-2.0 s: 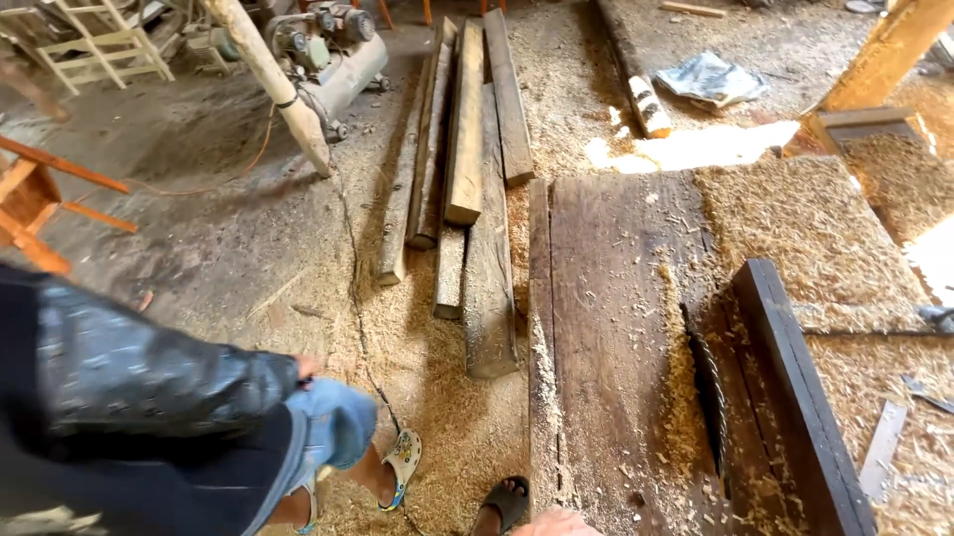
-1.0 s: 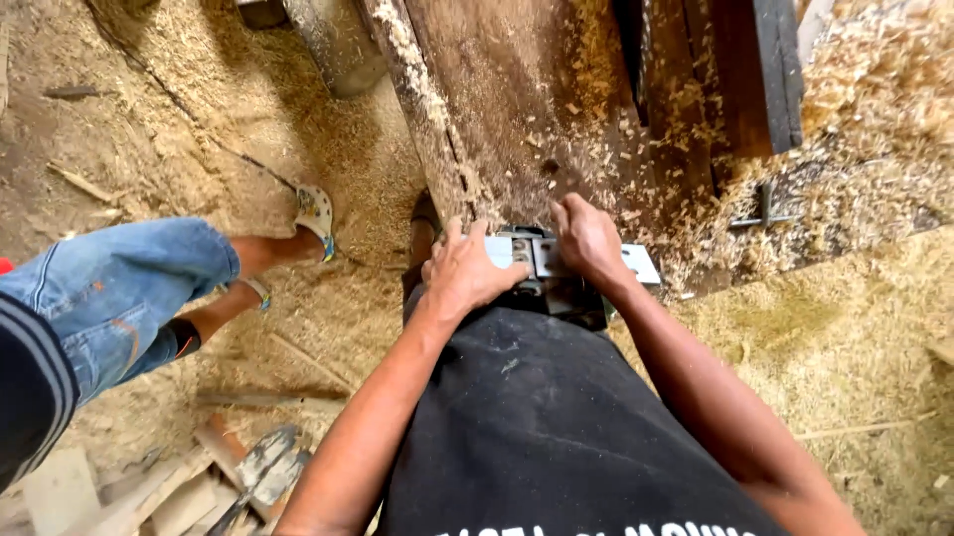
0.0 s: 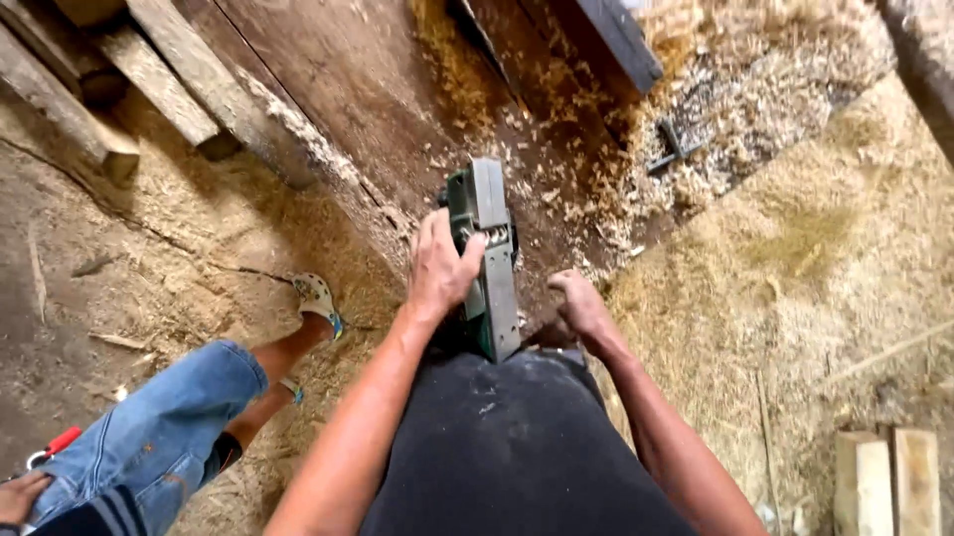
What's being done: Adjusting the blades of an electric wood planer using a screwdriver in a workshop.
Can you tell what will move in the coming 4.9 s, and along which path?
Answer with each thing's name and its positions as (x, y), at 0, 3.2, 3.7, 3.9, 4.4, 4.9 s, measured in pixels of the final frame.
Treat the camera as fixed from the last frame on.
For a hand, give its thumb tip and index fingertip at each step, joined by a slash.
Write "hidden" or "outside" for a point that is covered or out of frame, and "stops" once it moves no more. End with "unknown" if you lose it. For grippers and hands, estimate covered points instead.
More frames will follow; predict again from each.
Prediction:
green electric planer with silver base: (483, 256) hidden (433, 188) (472, 231) (453, 233) (455, 244)

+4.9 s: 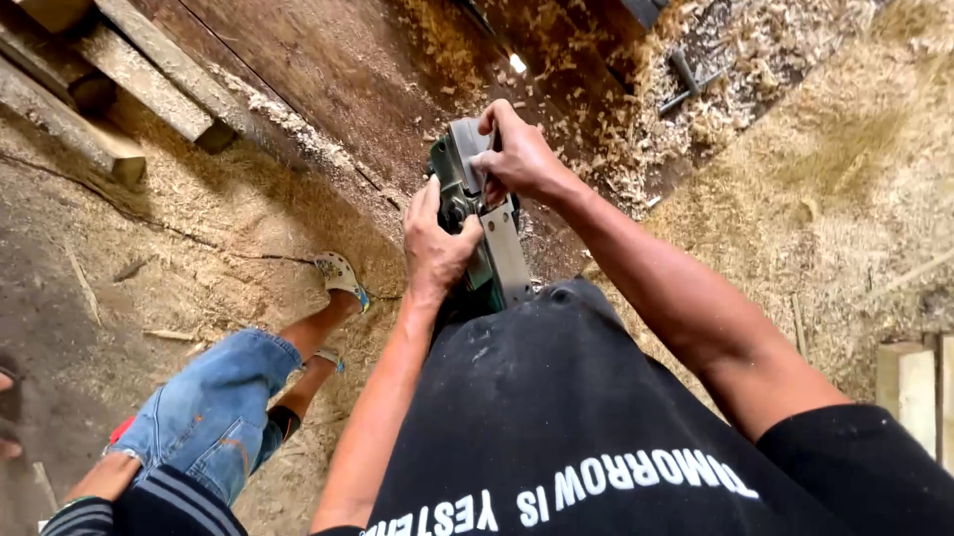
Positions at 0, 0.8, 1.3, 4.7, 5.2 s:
green electric planer with silver base: (480, 220) (481, 233) (479, 237) (391, 182) (440, 171)
small silver wrench: (489, 161) (487, 184) (537, 189) hidden hidden
left hand: (472, 223)/(435, 180) (468, 233)/(435, 189) (471, 237)/(436, 192) (418, 212)/(395, 190) (448, 198)/(432, 212)
right hand: (478, 160)/(489, 136) (479, 175)/(478, 147) (540, 173)/(547, 152) unknown

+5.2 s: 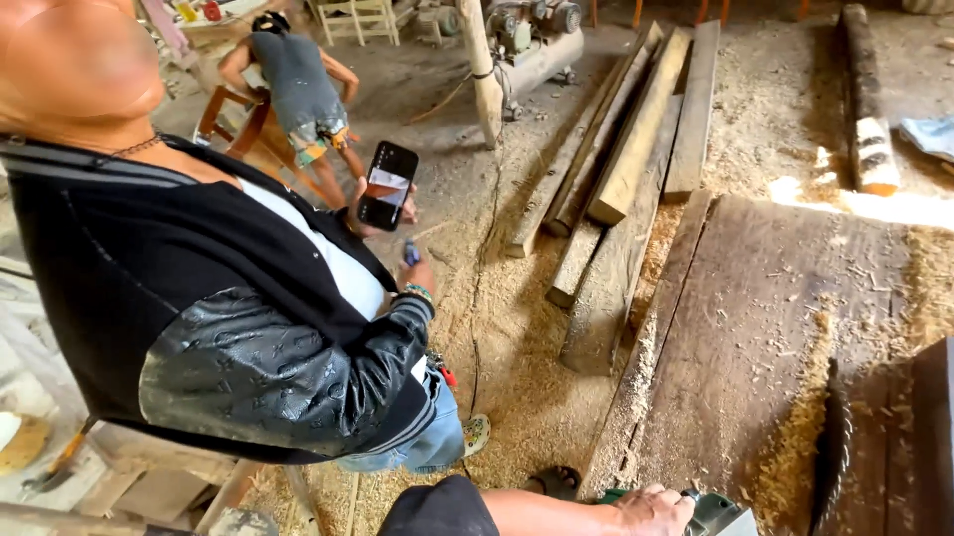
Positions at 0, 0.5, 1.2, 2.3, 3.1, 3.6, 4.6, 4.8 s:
green electric planer with silver base: (713, 523) outside outside outside outside outside outside outside
left hand: outside/(664, 522) outside/(700, 527) outside/(720, 525) outside outside/(715, 533) outside/(678, 524) outside outside

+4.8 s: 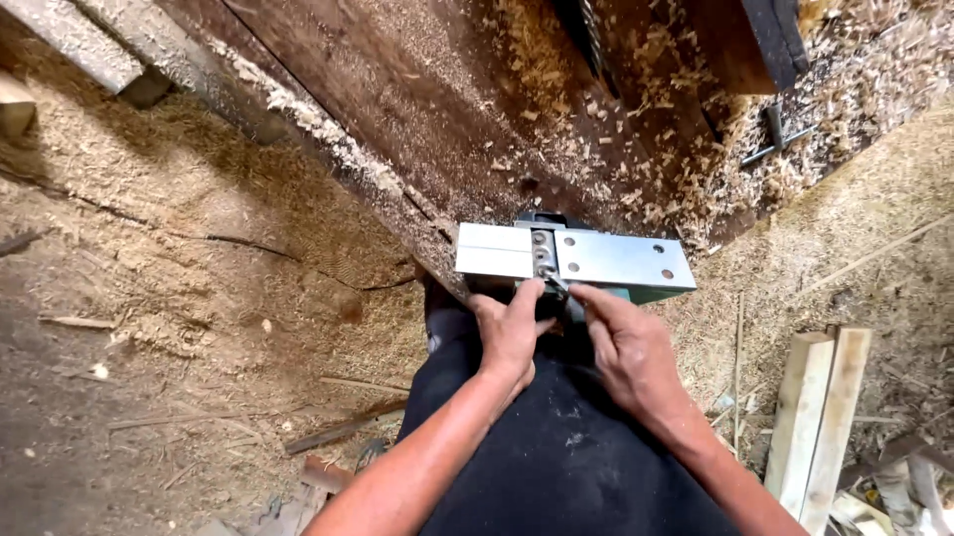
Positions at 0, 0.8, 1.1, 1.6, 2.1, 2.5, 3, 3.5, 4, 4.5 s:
small silver wrench: (563, 287) (564, 289) (564, 281) (568, 271) (582, 278) (566, 287) (561, 277) (570, 275) (571, 278) hidden
left hand: (537, 279)/(503, 283) (541, 283)/(509, 272) (538, 288)/(507, 272) (539, 290)/(507, 271) (538, 281)/(509, 269) (540, 280)/(510, 279) (546, 283)/(514, 278) (546, 286)/(514, 273) (552, 290)/(518, 278) (554, 269)/(502, 269)
right hand: (595, 310)/(579, 281) (595, 318)/(573, 293) (599, 298)/(578, 286) (591, 260)/(575, 265) (610, 278)/(600, 272) (585, 298)/(571, 286) (589, 308)/(568, 281) (594, 292)/(576, 277) (598, 291)/(581, 279) (582, 287)/(568, 275)

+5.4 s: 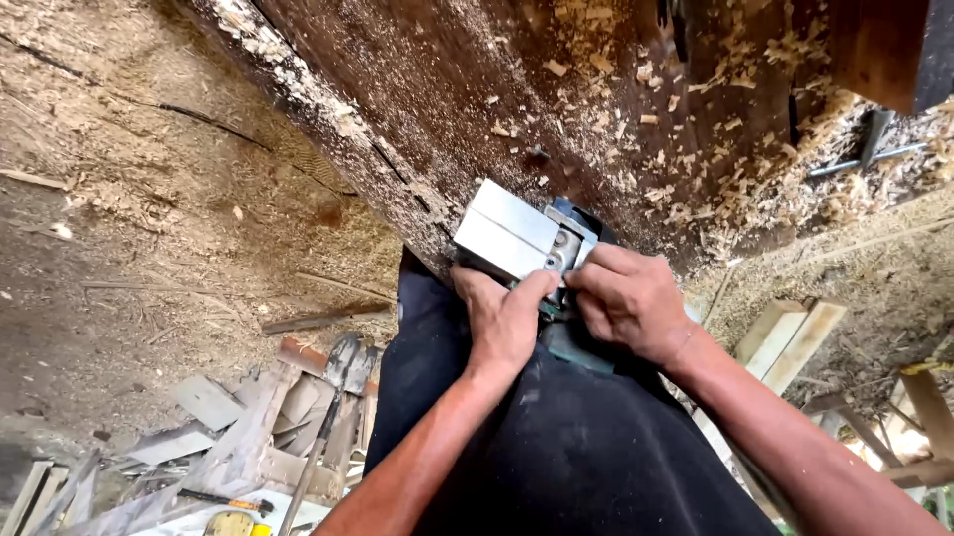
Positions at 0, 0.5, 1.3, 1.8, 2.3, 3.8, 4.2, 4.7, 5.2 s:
green electric planer with silver base: (563, 265) (567, 271) (565, 269) (568, 267) (578, 271) (570, 271) (570, 263) (572, 264) (580, 279)
small silver wrench: hidden (583, 272) (558, 291) (562, 290) (622, 282) (570, 288) (563, 311) (576, 291) (572, 284)
left hand: (547, 279)/(496, 264) (553, 303)/(492, 264) (546, 300)/(490, 260) (553, 304)/(492, 250) (564, 302)/(488, 242) (560, 308)/(486, 241) (555, 303)/(485, 238) (549, 303)/(489, 236) (555, 311)/(492, 240)
right hand: (584, 296)/(578, 286) (604, 290)/(591, 273) (594, 329)/(565, 292) (615, 316)/(575, 283) (652, 281)/(638, 268) (586, 295)/(599, 285) (587, 342)/(591, 330) (602, 298)/(602, 296) (601, 276)/(599, 279)

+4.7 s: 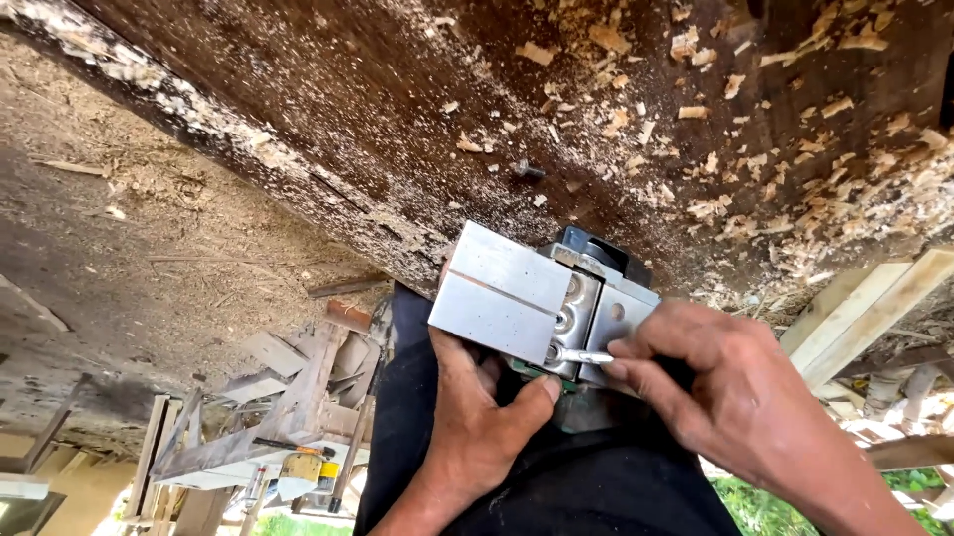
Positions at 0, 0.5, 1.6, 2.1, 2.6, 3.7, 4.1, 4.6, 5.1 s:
green electric planer with silver base: (578, 328) (586, 351) (579, 354) (546, 339) (525, 364) (509, 350) (498, 303) (529, 292) (533, 294)
small silver wrench: (587, 357) (582, 349) (602, 290) hidden hidden (566, 292) hidden hidden hidden
left hand: (546, 385)/(480, 295) (551, 399)/(481, 302) (552, 382)/(482, 309) (522, 364)/(448, 311) (498, 368)/(404, 301) (471, 364)/(436, 295) (472, 292)/(394, 243) (485, 313)/(419, 230) (465, 314)/(431, 234)
right hand: (619, 368)/(621, 362) (617, 341)/(617, 339) (638, 290)/(629, 282) (656, 355)/(636, 337) (631, 357)/(614, 347) (572, 315)/(544, 271) (545, 306)/(514, 273) (575, 246)/(540, 228) (562, 263)/(528, 242)

